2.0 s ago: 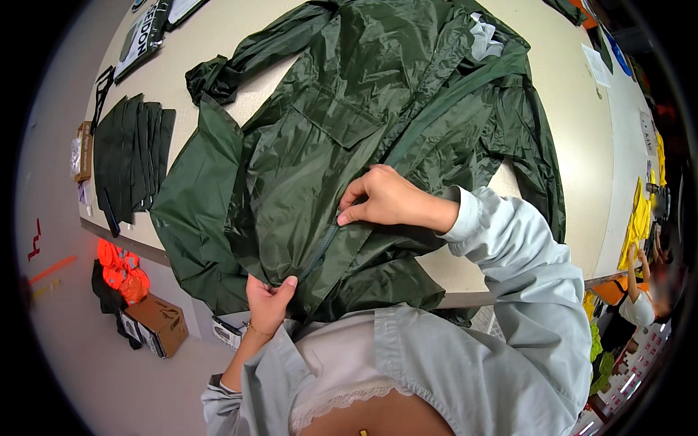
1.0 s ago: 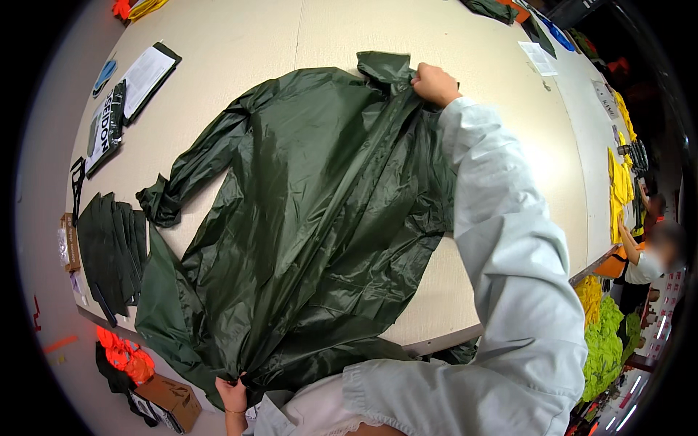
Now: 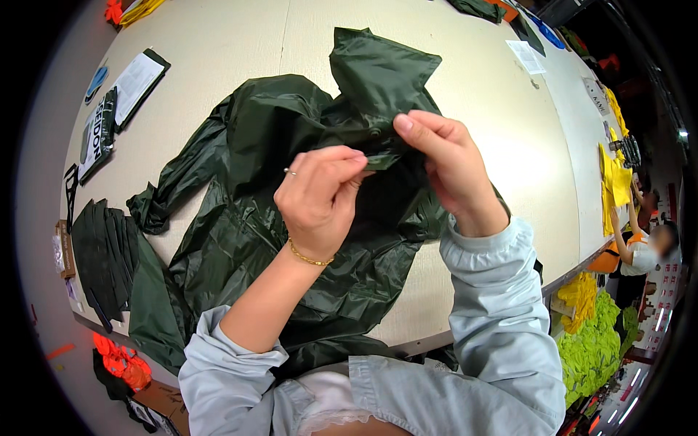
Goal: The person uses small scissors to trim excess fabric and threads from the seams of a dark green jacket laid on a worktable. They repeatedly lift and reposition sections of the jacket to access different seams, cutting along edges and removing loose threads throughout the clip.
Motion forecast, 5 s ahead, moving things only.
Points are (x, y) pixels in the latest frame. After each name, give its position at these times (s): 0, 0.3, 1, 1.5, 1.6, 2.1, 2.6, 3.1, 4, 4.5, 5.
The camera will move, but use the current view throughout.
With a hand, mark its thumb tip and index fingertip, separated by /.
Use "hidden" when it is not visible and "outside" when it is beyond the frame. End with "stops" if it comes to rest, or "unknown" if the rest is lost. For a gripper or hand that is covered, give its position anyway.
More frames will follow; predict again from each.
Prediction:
dark green rain jacket: (273, 234) (252, 247) (339, 233) (346, 218) (349, 218) (359, 211) (321, 216) (310, 216) (294, 243) (278, 243) (284, 239)
left hand: (360, 167)/(359, 164) (350, 179)/(346, 182) (352, 186)/(299, 150) (344, 178)/(319, 159) (349, 181)/(329, 165) (347, 176)/(335, 177) (317, 239)/(287, 210) (303, 240)/(293, 232) (280, 300)/(266, 286) (268, 285)/(267, 279) (270, 290)/(272, 280)
right hand: (395, 122)/(392, 141) (382, 172)/(390, 180) (444, 56)/(425, 56) (479, 35)/(458, 26) (481, 36)/(462, 26) (484, 38)/(465, 26) (448, 7)/outside (446, 10)/(437, 1) outside (295, 253)/(281, 243) (288, 281)/(288, 279)

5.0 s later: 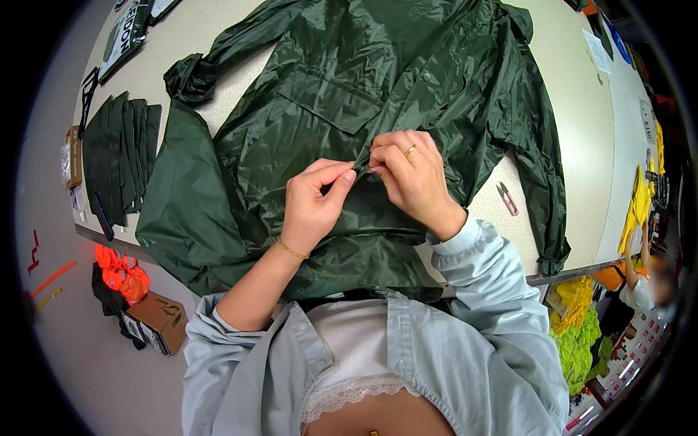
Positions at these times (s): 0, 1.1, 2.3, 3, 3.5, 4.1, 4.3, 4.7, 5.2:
dark green rain jacket: (376, 120) (348, 156) (348, 183) (386, 140) (381, 102) (355, 99) (347, 100) (343, 114) (371, 133)
small pink thread snips: (507, 198) (507, 198) (507, 198) (507, 198) (507, 198) (507, 198) (519, 210) (427, 281) (460, 246)
left hand: (348, 175)/(351, 165) (214, 271)/(196, 269) (308, 281)/(307, 272) (243, 262)/(252, 252) (241, 26)/(233, 16) (195, 172)/(182, 128) (219, 257)/(194, 208) (249, 331)/(253, 317) (261, 252)/(261, 226)
right hand: (376, 166)/(383, 162) (312, 262)/(315, 249) (321, 295)/(318, 281) (509, 189)/(521, 177) (581, 143)/(581, 138) (515, 195)/(530, 173) (510, 212)/(518, 210) (417, 277)/(432, 255) (427, 330)/(420, 318)

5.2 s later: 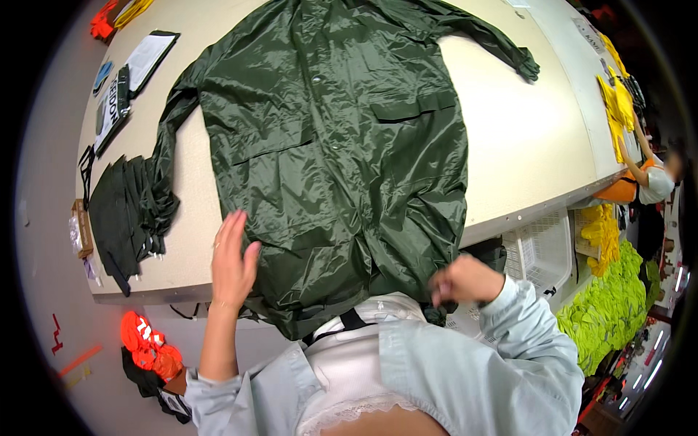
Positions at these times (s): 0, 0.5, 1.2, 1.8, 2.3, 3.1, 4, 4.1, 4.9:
dark green rain jacket: (333, 142) (325, 156) (333, 172) (331, 168) (334, 186) (338, 186) (341, 192) stops
small pink thread snips: (434, 181) (448, 147) (444, 70) (418, 52) (401, 73) (405, 67) (378, 58) stops
left hand: (252, 246)/(245, 218) (259, 200)/(250, 180) (368, 88)/(356, 101) (377, 74)/(355, 82) (365, 109)/(362, 84) (365, 102)/(367, 88) (372, 98)/(368, 91) stops
right hand: (442, 283)/(431, 273) (455, 156)/(437, 140) (430, 81)/(431, 79) (429, 91)/(425, 63) (412, 108)/(404, 92) (392, 94)/(388, 93) (400, 106)/(392, 84) stops

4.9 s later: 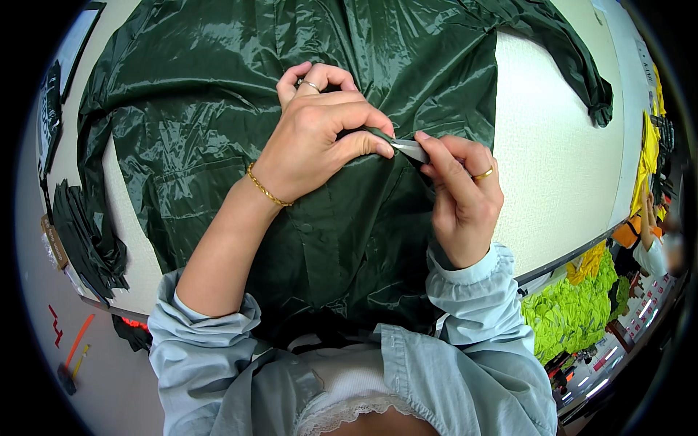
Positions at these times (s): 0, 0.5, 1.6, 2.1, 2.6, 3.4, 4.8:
dark green rain jacket: (322, 196) (321, 196) (322, 200) (325, 198) (334, 183) (359, 191) (309, 173)
small pink thread snips: (414, 150) (416, 148) (416, 148) (435, 163) (413, 156) (508, 175) (522, 92)
left hand: (381, 151)/(375, 133) (382, 152)/(374, 135) (385, 153)/(380, 137) (370, 144)/(366, 131) (355, 129)/(354, 121) (343, 159)/(359, 139) (199, 217)/(166, 188)
right hand: (427, 169)/(423, 139) (430, 164)/(425, 137) (436, 163)/(422, 140) (448, 177)/(443, 144) (421, 175)/(420, 143) (482, 166)/(486, 133) (511, 90)/(509, 86)

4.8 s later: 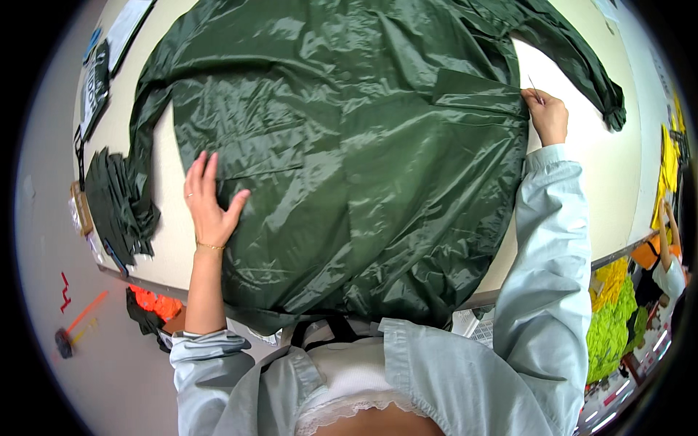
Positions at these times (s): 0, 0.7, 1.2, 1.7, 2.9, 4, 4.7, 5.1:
dark green rain jacket: (349, 153) (288, 179) (239, 185) (231, 185) (284, 163) (182, 198) (211, 301) (248, 358)
small pink thread snips: (537, 95) (285, 150) (221, 151) (204, 157) (377, 131) (201, 311) (264, 337) (300, 331)
left hand: (242, 186)/(217, 154) (212, 116)/(211, 114) (202, 110)/(213, 110) (214, 105)/(218, 107) (183, 107)/(200, 106) (96, 204)/(124, 193) (175, 310)/(146, 297) (153, 327)/(130, 314)
right hand: (527, 93)/(526, 90) (275, 146)/(262, 114) (238, 165)/(215, 133) (228, 166)/(196, 149) (346, 130)/(352, 104) (187, 311)/(165, 242) (240, 314)/(228, 316) (257, 318)/(241, 297)

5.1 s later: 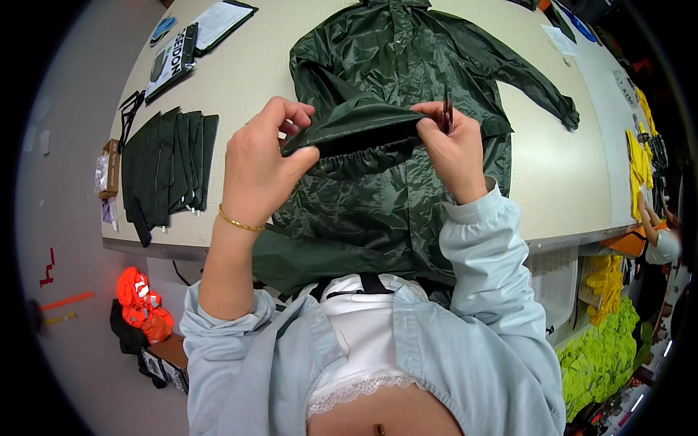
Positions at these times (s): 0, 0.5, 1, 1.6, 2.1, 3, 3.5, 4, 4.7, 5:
dark green rain jacket: (398, 163) (410, 144) (409, 140) (414, 139) (426, 120) (419, 114) (420, 110) (432, 123) (413, 127) (411, 120)
small pink thread snips: (447, 114) (460, 138) (466, 179) (464, 159) (436, 143) (432, 143) (431, 146) (488, 109) (448, 109) (405, 191)
left hand: (307, 145)/(303, 119) (370, 141)/(332, 94) (371, 161)/(369, 142) (369, 144)/(354, 91) (399, 156)/(397, 96) (398, 163)/(402, 96) (403, 163)/(409, 92) (392, 158)/(400, 91) (301, 126)/(331, 114) (305, 153)/(292, 152)
right hand: (420, 121)/(411, 114) (442, 128)/(442, 126) (447, 173)/(434, 161) (474, 171)/(471, 143) (448, 149)/(437, 115) (446, 148)/(432, 116) (446, 148)/(431, 124) (476, 119)/(462, 76) (428, 98)/(424, 106) (380, 188)/(394, 163)

